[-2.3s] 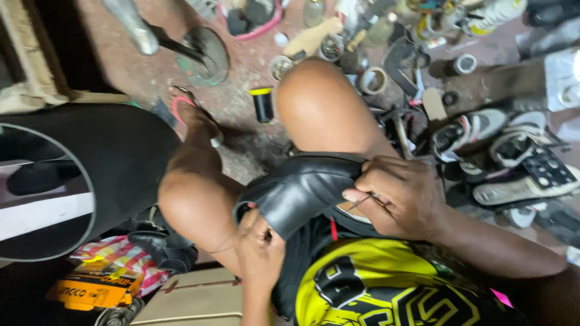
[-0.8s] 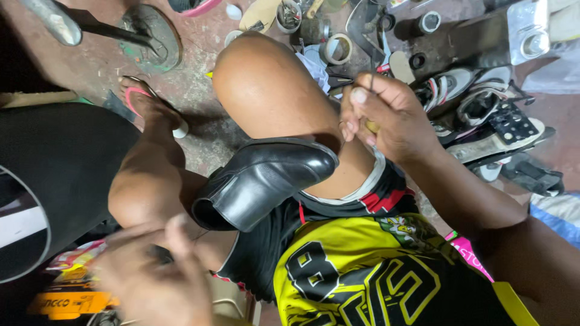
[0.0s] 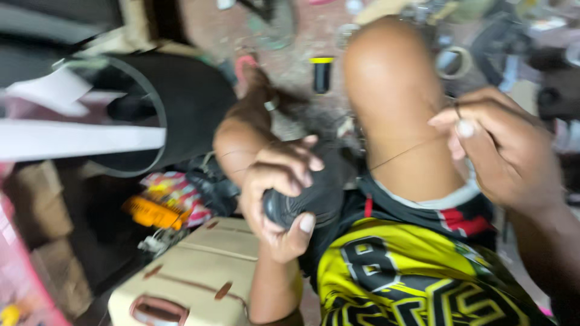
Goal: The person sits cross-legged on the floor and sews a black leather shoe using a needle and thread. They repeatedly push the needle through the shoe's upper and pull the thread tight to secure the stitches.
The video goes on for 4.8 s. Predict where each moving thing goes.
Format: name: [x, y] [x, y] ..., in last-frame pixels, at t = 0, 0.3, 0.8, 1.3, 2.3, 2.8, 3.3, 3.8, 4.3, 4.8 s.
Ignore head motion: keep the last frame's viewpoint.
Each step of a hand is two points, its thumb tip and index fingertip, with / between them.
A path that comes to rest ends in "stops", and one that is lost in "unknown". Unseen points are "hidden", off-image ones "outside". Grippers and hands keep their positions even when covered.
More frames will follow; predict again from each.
black leather shoe: [310, 188] [299, 196] [298, 196] [333, 180] [333, 142] [323, 141] [320, 141] [318, 141] [321, 144] [349, 148]
wooden-handled stitching awl: [460, 122] [321, 201] [303, 208] [371, 194] [444, 178] [433, 169] [425, 167] [416, 162] [435, 167] [456, 172]
length of black thread: [403, 152] [240, 151] stops
left hand: [315, 214]/[295, 186] [290, 223]/[273, 181] [301, 222]/[288, 179] [368, 194]/[367, 168] [421, 201]/[430, 139] [418, 197]/[421, 132] [413, 194]/[416, 133] [410, 188]/[412, 128] [412, 199]/[411, 126] [307, 173]/[321, 145]
right hand: [458, 121]/[437, 119] [354, 208]/[331, 197] [330, 217]/[302, 201] [423, 209]/[388, 186] [472, 192]/[449, 166] [475, 187]/[438, 161] [454, 182]/[433, 161] [450, 182]/[431, 157] [434, 173]/[448, 176] [481, 186]/[463, 166]

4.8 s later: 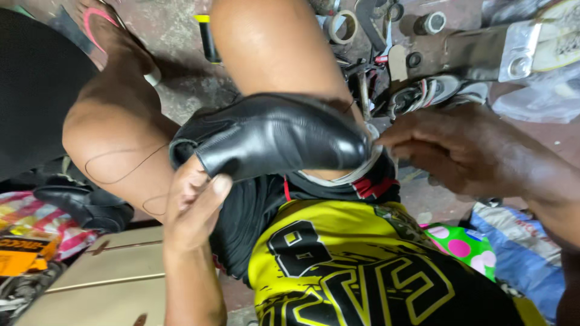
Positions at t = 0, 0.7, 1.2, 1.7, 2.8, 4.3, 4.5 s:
black leather shoe: [270, 138] [249, 137] [249, 136] [278, 126] [301, 116] [271, 126] [266, 123]
wooden-handled stitching awl: [379, 145] hidden hidden [390, 109] [435, 81] [392, 111] [382, 103]
length of black thread: [122, 168] [113, 184] [117, 183] [154, 166] [162, 197] [334, 160] [330, 158]
left hand: [230, 180]/[238, 141] [226, 180]/[241, 121] [216, 162]/[236, 128] [175, 191]/[143, 173] [149, 224]/[126, 222] [224, 167]/[229, 168] [239, 160]/[250, 147]
right hand: [402, 155]/[384, 137] [369, 133]/[357, 125] [367, 130]/[358, 123] [400, 109]/[388, 104] [423, 94]/[415, 88] [400, 112]/[392, 101] [401, 110]/[391, 97]

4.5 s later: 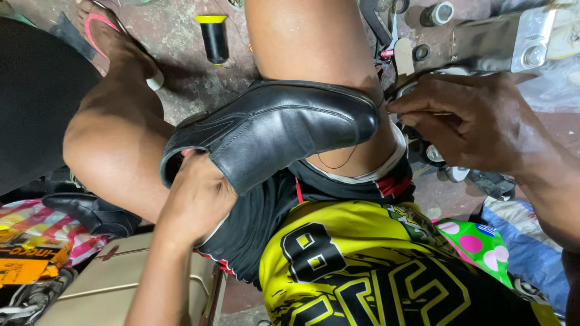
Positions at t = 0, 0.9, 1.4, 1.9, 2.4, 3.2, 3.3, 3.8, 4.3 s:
black leather shoe: [269, 129] [261, 146] [255, 146] [256, 139] [258, 140] [260, 143] [257, 142] [252, 149] [245, 148]
wooden-handled stitching awl: [391, 110] [370, 120] [364, 122] [364, 120] [365, 124] [376, 117] [375, 112] [400, 100] [439, 91]
length of black thread: [335, 165] [326, 171] [323, 171] [326, 166] [328, 169] [324, 168] [320, 168] [377, 111] [374, 116]
left hand: [241, 168]/[252, 154] [254, 156]/[266, 138] [254, 155]/[264, 138] [253, 154]/[262, 138] [253, 154]/[261, 138] [243, 160]/[248, 146] [242, 161]/[248, 148] [240, 163]/[245, 151] [199, 193]/[194, 175]
right hand: [411, 117]/[401, 104] [387, 129]/[384, 118] [372, 130]/[374, 117] [374, 120]/[376, 118] [376, 125]/[374, 122] [375, 126]/[385, 117] [374, 132]/[387, 110] [367, 140]/[416, 99] [403, 121]/[461, 93]

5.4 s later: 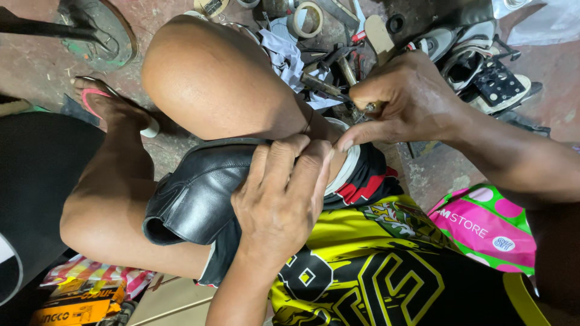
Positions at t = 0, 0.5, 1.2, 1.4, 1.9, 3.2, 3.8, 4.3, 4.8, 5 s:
black leather shoe: [217, 188] [199, 192] [199, 193] [209, 200] [217, 182] [242, 167] [257, 148] [252, 155] [240, 166] [251, 153]
wooden-handled stitching awl: [370, 108] [330, 144] [388, 100] [335, 147] hidden [318, 138] [321, 115] [328, 116] [329, 126] [335, 113]
length of black thread: [347, 122] [342, 126] [333, 131] [303, 172] hidden hidden hidden hidden [155, 244] [179, 235]
left hand: [325, 153]/[321, 143] [292, 142]/[280, 147] [300, 163]/[300, 120] [326, 178]/[306, 111] [335, 173]/[274, 125] [231, 246]/[196, 239] [221, 235]/[204, 228] [206, 235]/[195, 261] [96, 280]/[114, 313] [81, 315]/outside
right hand: [344, 150]/[396, 103] [326, 185]/[309, 162] [379, 125]/[370, 129] [334, 169]/[326, 160] [427, 37]/[417, 30] [307, 186]/[298, 124] [304, 155]/[303, 103] [307, 158]/[307, 109] [302, 165]/[298, 117] [309, 154]/[309, 101]

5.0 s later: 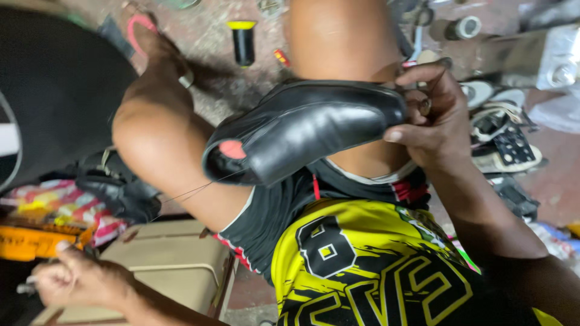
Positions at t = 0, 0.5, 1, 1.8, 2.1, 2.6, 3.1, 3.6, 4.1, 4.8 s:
black leather shoe: [304, 129] [318, 124] [291, 141] [271, 149] [280, 144] [278, 148] [278, 144] [292, 149] [280, 213] [216, 244]
wooden-handled stitching awl: [425, 105] [426, 107] [409, 122] [425, 128] [442, 135] [371, 142] [415, 89] [433, 104] [369, 158] [239, 268]
length of black thread: [190, 193] [186, 199] [266, 174] [385, 137] [211, 180] [185, 190] [193, 182] [193, 185] [370, 150] [376, 165]
left hand: [67, 242]/[80, 273] [248, 186]/[240, 167] [242, 176]/[228, 193] [227, 168]/[213, 187] [250, 174]/[253, 160] [249, 184]/[231, 201] [241, 177]/[229, 194] [238, 180]/[145, 158] [325, 215]/[292, 192] [248, 296]/[172, 250]
right hand: [381, 138]/[401, 88] [390, 138]/[408, 85] [382, 163]/[388, 94] [391, 138]/[389, 136] [410, 141]/[413, 145] [345, 136]/[363, 135] [390, 89]/[397, 110] [427, 73]/[413, 84] [433, 110]/[415, 113] [284, 253]/[242, 256]

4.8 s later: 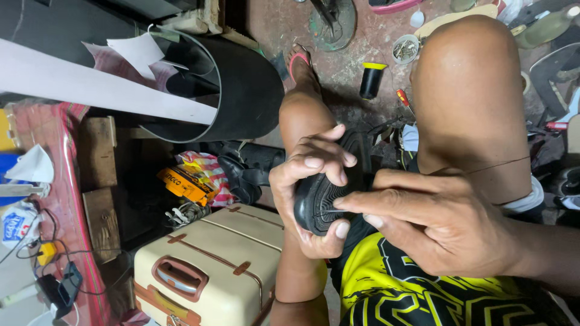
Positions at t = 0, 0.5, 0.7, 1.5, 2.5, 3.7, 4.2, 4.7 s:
black leather shoe: [330, 186] [332, 189] [359, 186] [384, 141] [375, 144] [373, 142] [366, 143] [364, 141]
wooden-handled stitching awl: [339, 211] [339, 207] [372, 198] [484, 172] hidden hidden hidden [473, 161]
length of black thread: [494, 166] [494, 166] [494, 166] [494, 166] [494, 166] [464, 157] [448, 158] [465, 154]
left hand: [348, 222]/[316, 164] [355, 216]/[331, 161] [390, 204]/[382, 162] [495, 203]/[486, 150] [493, 199]/[472, 149] [349, 162]/[366, 143] [353, 168]/[374, 128] [356, 167]/[371, 123]
right hand: [376, 216]/[347, 200] [384, 224]/[345, 199] [426, 230]/[390, 192] [526, 198]/[495, 167] [476, 182]/[495, 166] [504, 157]/[490, 147] [509, 170]/[485, 157] [511, 175]/[485, 153]

